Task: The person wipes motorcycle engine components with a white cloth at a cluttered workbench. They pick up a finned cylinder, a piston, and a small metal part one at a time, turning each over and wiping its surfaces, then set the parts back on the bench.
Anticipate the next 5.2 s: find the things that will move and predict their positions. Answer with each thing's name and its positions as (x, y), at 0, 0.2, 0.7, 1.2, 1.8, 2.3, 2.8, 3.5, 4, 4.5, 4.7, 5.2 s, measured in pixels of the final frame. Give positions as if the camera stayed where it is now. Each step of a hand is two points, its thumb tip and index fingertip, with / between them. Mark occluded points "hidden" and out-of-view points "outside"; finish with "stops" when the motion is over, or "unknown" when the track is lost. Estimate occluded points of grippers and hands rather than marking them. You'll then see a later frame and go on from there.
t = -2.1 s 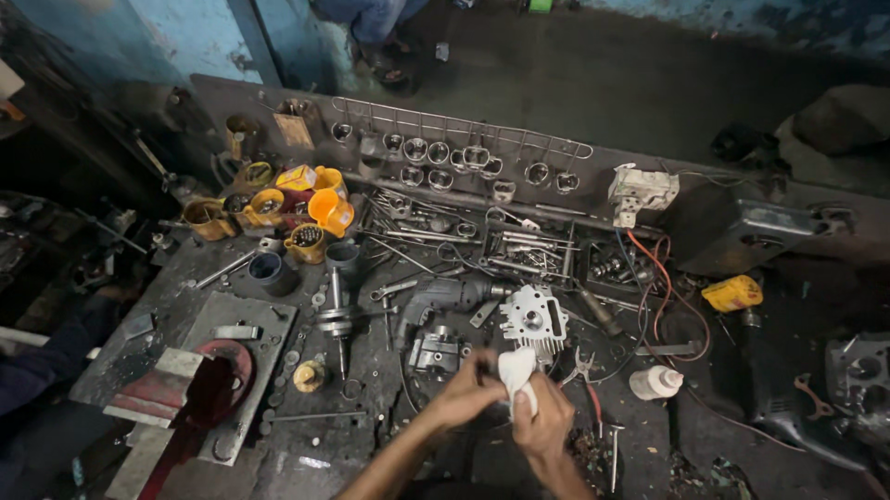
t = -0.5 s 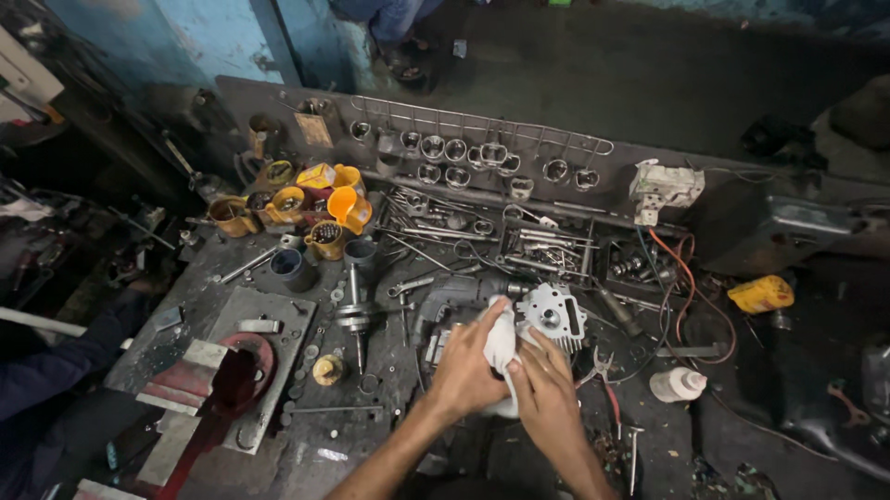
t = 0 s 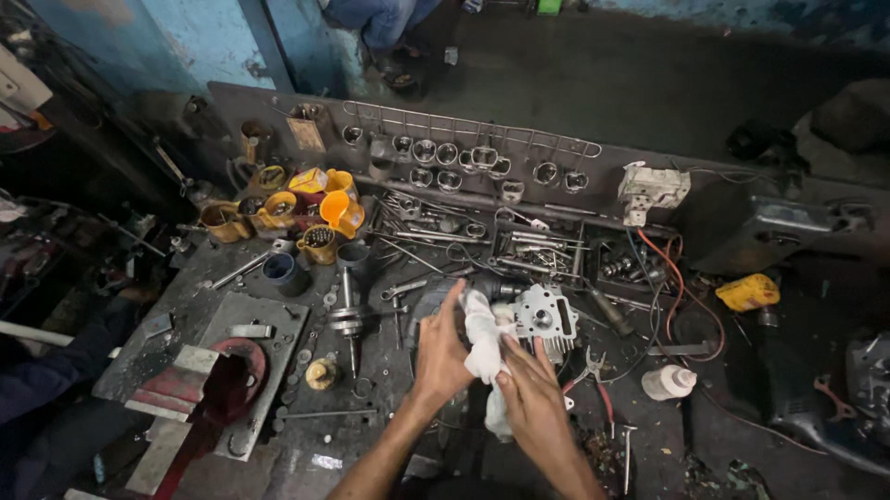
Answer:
white cloth: (485, 350) (485, 359) (510, 364) (545, 373) (558, 331) (562, 343) (518, 198) (520, 213) stops
silver piston: hidden hidden (459, 297) (526, 360) (554, 361) (437, 336) (416, 428) (397, 461) (364, 465) (422, 410) (437, 399) (444, 400)
dark finned engine cylinder: (443, 348) (443, 348) (443, 348) (443, 348) (443, 348) (443, 348) (443, 348) (433, 366) (474, 422) (466, 403) stops
left hand: (497, 349)/(470, 286) (496, 350)/(472, 288) (472, 322)/(418, 261) (534, 387)/(533, 326) (564, 388)/(539, 326) (450, 353)/(401, 308) (430, 446)/(386, 408) (409, 476)/(348, 432) (374, 477)/(309, 443) (427, 415)/(380, 376) (440, 402)/(405, 362) (445, 391)/(432, 371)
right hand: (504, 371)/(504, 349) (501, 366)/(502, 341) (552, 352)/(533, 332) (569, 364)/(543, 341) (568, 359)/(547, 337) (556, 331)/(585, 302) (488, 262)/(496, 226) (441, 384)/(424, 336) (508, 415)/(458, 412) (456, 399)/(459, 364) (457, 399)/(465, 360) (459, 409)/(460, 383)

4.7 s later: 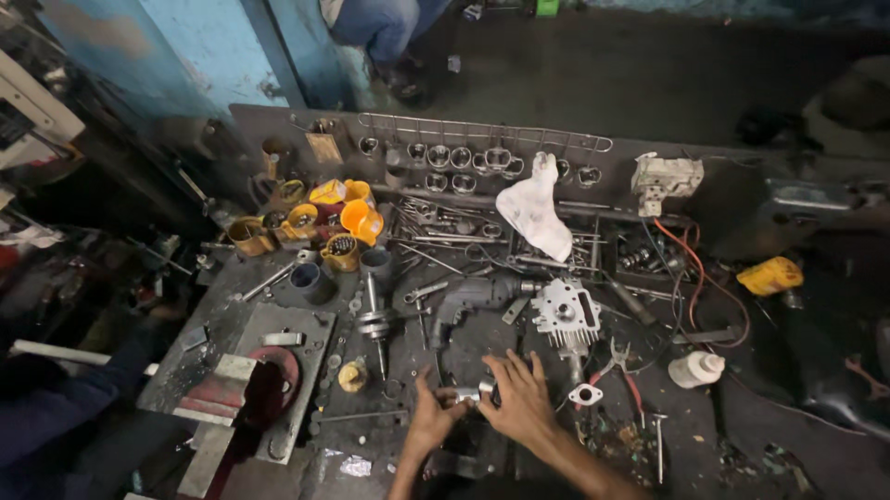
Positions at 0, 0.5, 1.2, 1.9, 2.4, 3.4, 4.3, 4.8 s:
silver piston: (464, 397) (472, 399) (470, 407) (471, 409) (471, 416) (473, 410) (483, 418) (476, 420)
left hand: (468, 400)/(430, 363) (472, 389)/(458, 371) (466, 399)/(467, 389) (465, 405)/(465, 393) (470, 410)/(473, 401) (466, 407)/(469, 395) (480, 415)/(485, 406) (482, 424)/(466, 404)
right hand: (486, 396)/(491, 357) (488, 405)/(488, 380) (488, 418)/(485, 393) (489, 419)/(486, 393) (490, 417)/(487, 393) (491, 419)/(486, 392) (490, 423)/(488, 397) (513, 420)/(532, 381)

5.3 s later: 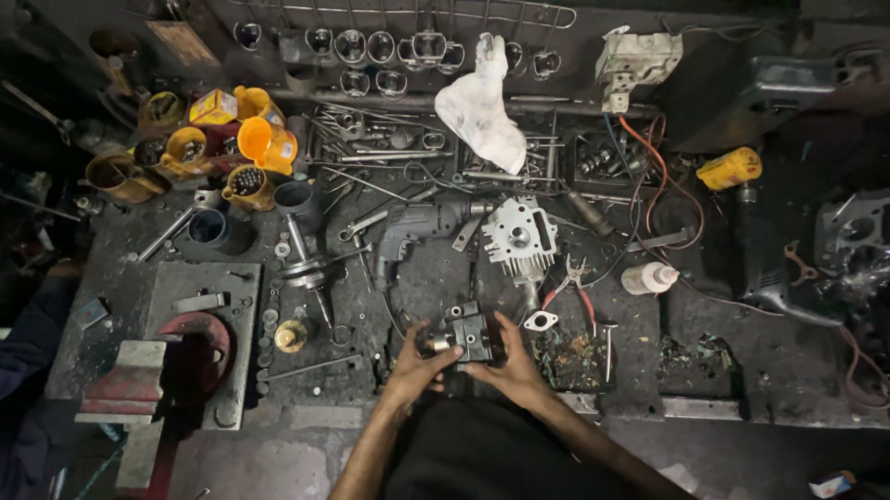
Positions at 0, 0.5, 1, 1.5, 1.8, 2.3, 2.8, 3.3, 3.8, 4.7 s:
silver piston: (438, 343) (438, 343) (436, 335) (433, 321) (413, 296) (409, 300) hidden hidden hidden hidden
dark finned engine cylinder: (471, 335) (471, 337) (467, 334) (464, 321) (441, 288) (437, 293) (436, 304) (433, 305) (435, 302) (439, 294)
left hand: (459, 351)/(426, 323) (461, 351)/(430, 321) (463, 344)/(442, 319) (458, 327)/(440, 301) (432, 298)/(418, 275) (426, 310)/(411, 276) (424, 321)/(420, 295) (425, 321)/(419, 303) (433, 321)/(420, 289) (441, 304)/(422, 283)
right hand: (471, 369)/(497, 313) (472, 376)/(494, 311) (467, 371)/(492, 305) (457, 358)/(480, 292) (443, 327)/(468, 255) (447, 328)/(472, 270) (452, 343)/(475, 284) (475, 320)/(463, 293) (469, 307)/(460, 285) (472, 290)/(457, 273)

